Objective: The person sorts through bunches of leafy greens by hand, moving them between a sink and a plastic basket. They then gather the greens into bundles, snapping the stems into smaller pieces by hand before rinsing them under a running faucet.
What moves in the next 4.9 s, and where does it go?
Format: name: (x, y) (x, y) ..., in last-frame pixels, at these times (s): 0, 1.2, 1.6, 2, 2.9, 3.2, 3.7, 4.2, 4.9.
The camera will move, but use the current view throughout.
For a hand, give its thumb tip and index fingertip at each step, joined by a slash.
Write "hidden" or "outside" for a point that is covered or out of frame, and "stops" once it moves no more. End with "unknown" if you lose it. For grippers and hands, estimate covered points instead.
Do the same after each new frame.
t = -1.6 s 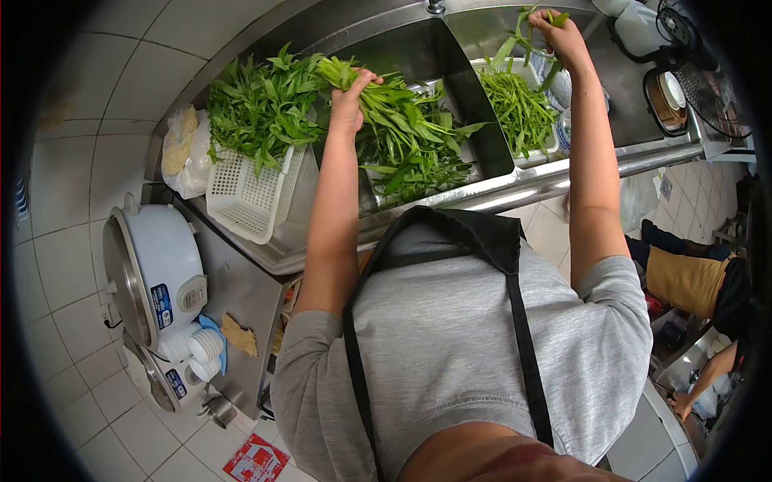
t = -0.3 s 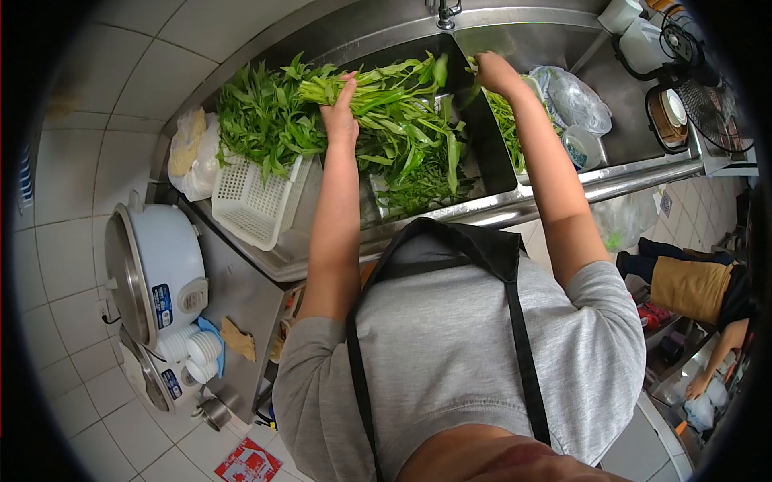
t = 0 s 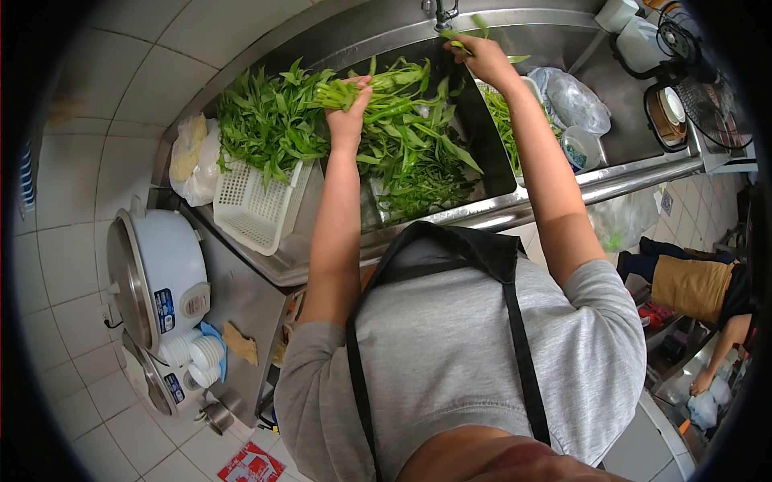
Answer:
large bunch of leafy greens: (388, 108) (391, 122) (394, 118) (399, 122) (394, 119) (387, 115) (392, 119) (412, 122) (424, 125)
small bunch of leafy greens: (492, 54) (467, 111) (461, 102) (489, 96) (468, 71) (519, 70) (475, 121) (471, 105) (520, 95)
left hand: (365, 85)/(360, 81) (383, 97)/(379, 89) (372, 94)/(364, 89) (353, 99)/(345, 92) (353, 90)/(349, 82) (351, 81)/(343, 71) (363, 85)/(354, 68) (408, 87)/(395, 60) (433, 95)/(433, 80)
right hand: (449, 51)/(447, 43) (419, 97)/(416, 93) (459, 53)/(457, 56) (444, 57)/(450, 52) (468, 25)/(459, 29) (514, 22)/(510, 27) (425, 99)/(421, 86) (417, 86)/(409, 71) (496, 85)/(498, 83)

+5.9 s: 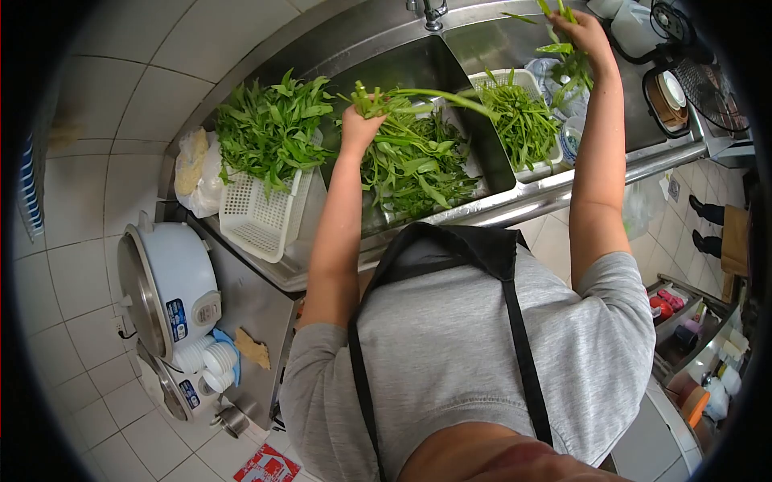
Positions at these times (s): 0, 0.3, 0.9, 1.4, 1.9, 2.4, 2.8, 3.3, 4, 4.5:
large bunch of leafy greens: (396, 133) (394, 124) (390, 132) (395, 138) (378, 136) (369, 111) (371, 120) (404, 125) (385, 124) (389, 130)
small bunch of leafy greens: (569, 58) (531, 96) (446, 110) (449, 73) (492, 18) (455, 94) (449, 112) (435, 99) (486, 74) (534, 73)
left hand: (387, 108)/(382, 96) (381, 94)/(378, 85) (391, 99)/(383, 88) (405, 109)/(390, 95) (378, 102)/(370, 98) (351, 50)/(346, 52) (348, 67)/(347, 67) (391, 75)/(389, 72) (365, 84)/(362, 79) (372, 91)/(367, 81)
right hand: (553, 18)/(553, 17) (516, 69)/(522, 59) (415, 73)/(403, 67) (426, 16)/(423, 14) outside (407, 70)/(407, 68) (406, 77)/(404, 82) (424, 52)/(421, 58) (461, 22)/(456, 25) (500, 50)/(503, 44)

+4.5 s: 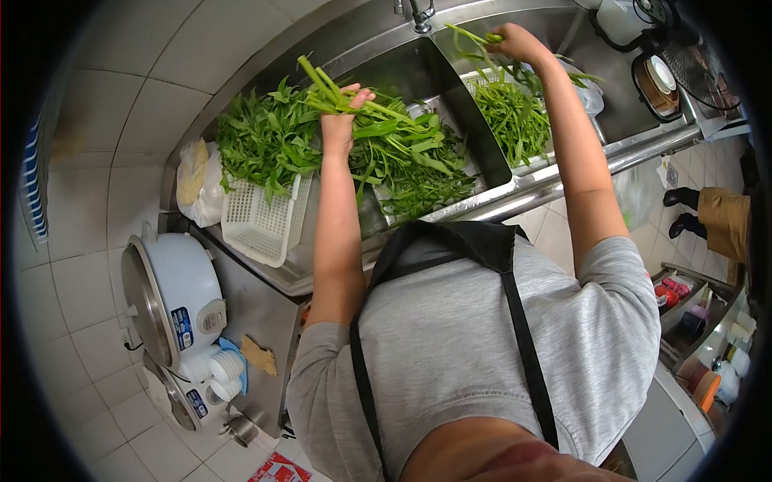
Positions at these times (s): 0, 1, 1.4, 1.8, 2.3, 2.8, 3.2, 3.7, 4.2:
large bunch of leafy greens: (384, 130) (376, 130) (377, 128) (382, 122) (378, 124) (371, 127) (355, 116) (359, 117) (383, 116)
small bunch of leafy greens: (521, 66) (482, 84) (458, 99) (461, 90) (450, 122) (452, 123) (491, 75) (450, 103) (418, 96)
left hand: (365, 93)/(359, 84) (356, 94)/(353, 87) (365, 85)/(363, 79) (352, 90)/(347, 85) (345, 95)/(340, 91) (336, 86)/(332, 83) (310, 86)/(305, 84) (328, 78)/(321, 77) (361, 73)/(355, 72)
right hand: (487, 47)/(490, 40) (426, 65)/(427, 56) (403, 73)/(401, 71) (431, 50)/(428, 51) (401, 112)/(398, 104) (430, 115)/(418, 94) (453, 42)/(446, 28) (398, 79)/(394, 78) (403, 49)/(397, 56)

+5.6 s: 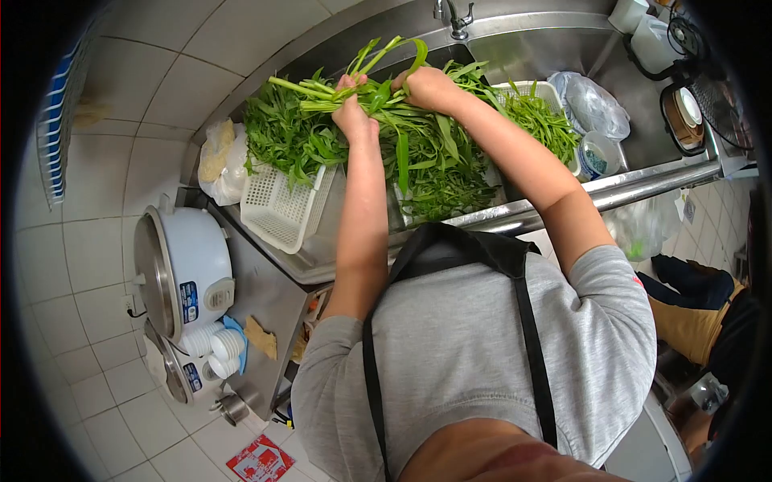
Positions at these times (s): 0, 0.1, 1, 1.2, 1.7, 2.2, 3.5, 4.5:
large bunch of leafy greens: (401, 118) (399, 119) (419, 121) (420, 119) (418, 119) (430, 117) (428, 92) (421, 97)
small bunch of leafy greens: (464, 87) (469, 87) (484, 90) (485, 76) (464, 97) (458, 109) (566, 108) (542, 84)
left hand: (347, 76)/(346, 73) (348, 77)/(348, 73) (383, 74)/(384, 77) (382, 79)/(382, 79) (386, 76)/(386, 78) (401, 67)/(397, 71) (421, 32)/(420, 35) (384, 37)/(383, 42)
right hand: (407, 91)/(396, 86) (413, 90)/(403, 86) (445, 64)/(433, 52) (435, 82)/(422, 73) (422, 86)/(414, 76) (447, 60)/(445, 60) (537, 78)/(541, 74) (503, 46)/(498, 38)

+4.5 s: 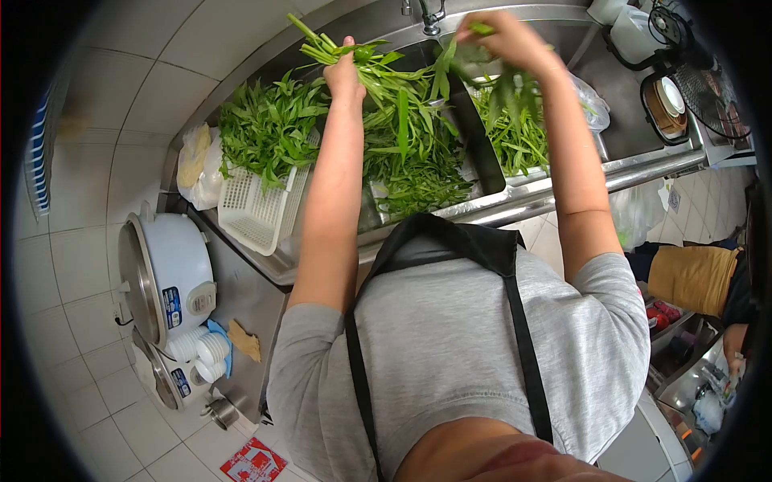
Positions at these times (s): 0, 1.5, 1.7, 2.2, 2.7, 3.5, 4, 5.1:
large bunch of leafy greens: (388, 94) (367, 121) (375, 121) (354, 126) (384, 111) (411, 98) (432, 97) (378, 114)
small bunch of leafy greens: (509, 75) (437, 111) (432, 109) (494, 48) (475, 100) (460, 110) (518, 84) (546, 115)
left hand: (349, 36)/(350, 41) (353, 62)/(352, 66) (354, 63)/(352, 67) (328, 80)/(329, 76) (386, 61)/(386, 58) (399, 59)/(397, 51) (429, 42)/(429, 38) (359, 60)/(369, 58)
right hand: (467, 38)/(463, 31) (389, 86)/(390, 77) (397, 68)/(396, 67) (530, 9)/(524, 9) (426, 77)/(424, 70) (438, 64)/(441, 59) (520, 31)/(516, 31) (517, 83)/(520, 74)

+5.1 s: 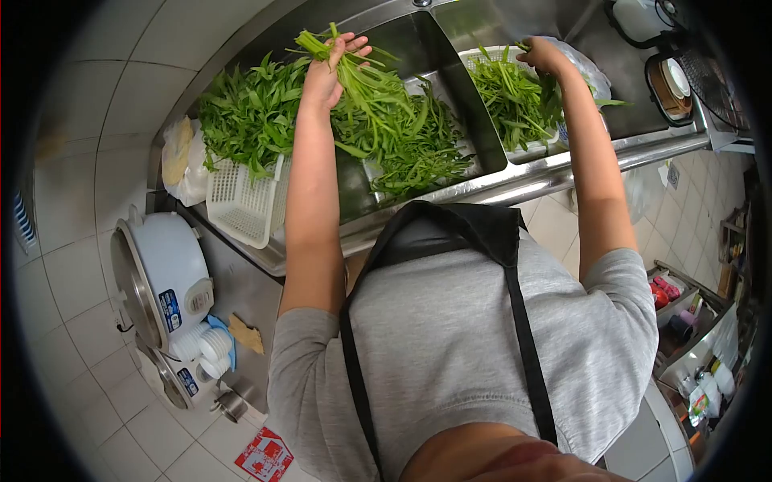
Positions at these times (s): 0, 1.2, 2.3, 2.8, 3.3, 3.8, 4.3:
large bunch of leafy greens: (368, 94) (369, 101) (379, 97) (393, 111) (404, 110) (373, 100) (354, 95)
small bunch of leafy greens: (549, 90) (436, 104) (430, 100) (422, 103) (426, 104) (443, 61) (485, 35)
left hand: (344, 36)/(355, 34) (350, 57)/(356, 61) (349, 55)/(355, 59) (364, 54)/(367, 56) (372, 56)/(373, 57) (315, 69)/(323, 64) (291, 68)/(302, 62)
right hand: (517, 56)/(521, 47) (381, 94)/(381, 83) (387, 57)/(388, 56) (400, 50)/(401, 53) (404, 51)/(407, 56) (464, 16)/(459, 16) (415, 36)/(409, 26)

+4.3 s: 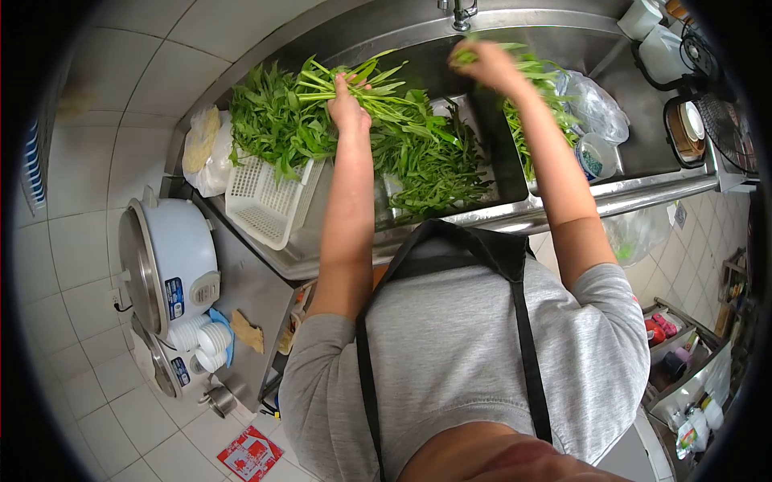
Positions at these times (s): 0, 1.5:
right hand: (459, 63)/(454, 52) (512, 32)/(509, 28)

